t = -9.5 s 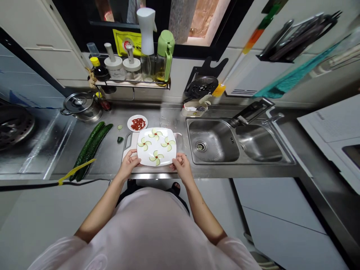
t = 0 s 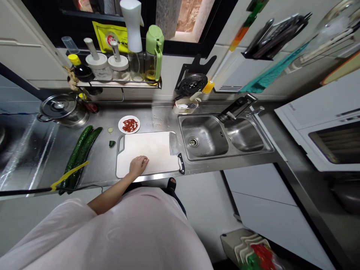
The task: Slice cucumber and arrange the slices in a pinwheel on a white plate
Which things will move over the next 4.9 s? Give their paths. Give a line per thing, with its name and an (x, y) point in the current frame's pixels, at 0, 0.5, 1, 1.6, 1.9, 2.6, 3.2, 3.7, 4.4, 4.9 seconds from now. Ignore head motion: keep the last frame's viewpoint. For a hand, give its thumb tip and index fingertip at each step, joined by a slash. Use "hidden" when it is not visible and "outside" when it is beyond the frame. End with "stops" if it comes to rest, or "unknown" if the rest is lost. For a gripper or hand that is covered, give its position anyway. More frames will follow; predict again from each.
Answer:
empty white square plate: hidden hidden hidden (221, 154) (200, 139) (164, 127) (156, 123) stops
left hand: (148, 160)/(147, 160) (148, 160)/(147, 160) (148, 160)/(147, 160) (166, 155)/(166, 154) (170, 148)/(171, 147) (152, 129)/(152, 132) (146, 127)/(145, 129) (145, 131)/(144, 131) stops

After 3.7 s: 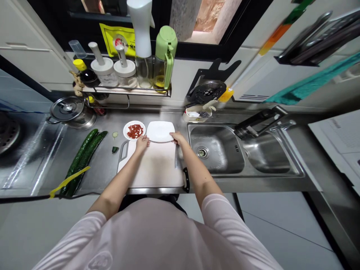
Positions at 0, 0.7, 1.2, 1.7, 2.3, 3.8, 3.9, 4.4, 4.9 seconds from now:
small dark green cucumber piece: (115, 149) (115, 149) (115, 149) (115, 149) (115, 149) (143, 160) (142, 161) (144, 162) (145, 163)
cleaver with black handle: (179, 162) (179, 162) (179, 162) (179, 162) (181, 159) (178, 154) (173, 155) (153, 159) (148, 162)
left hand: (149, 138)/(149, 138) (148, 141)/(149, 139) (149, 140)/(148, 138) (145, 143)/(145, 141) (118, 150)/(110, 147) (144, 162)/(144, 158) (144, 163)/(144, 159) (144, 164)/(145, 161) (144, 165)/(146, 161)
right hand: (169, 134)/(170, 135) (169, 134)/(174, 134) (169, 134)/(175, 133) (176, 139)/(179, 139) (183, 167)/(188, 163) (179, 162)/(181, 163) (174, 162)/(175, 165) (159, 166)/(160, 167) (156, 169)/(156, 167)

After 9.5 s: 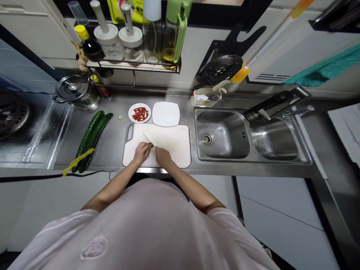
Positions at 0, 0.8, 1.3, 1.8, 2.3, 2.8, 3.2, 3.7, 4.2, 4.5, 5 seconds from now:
cleaver with black handle: (150, 141) (150, 142) (150, 142) (149, 141) (149, 140) (150, 141) (148, 140) (149, 140) (148, 140) (153, 144) (156, 148)
right hand: (159, 152)/(156, 151) (160, 153)/(157, 152) (160, 153)/(157, 152) (158, 150)/(156, 150) (159, 151)/(156, 151) (160, 151)/(157, 151) (156, 148)/(154, 148) (158, 150)/(156, 149) (157, 150)/(155, 149) (162, 155)/(160, 153) (166, 160)/(163, 158)

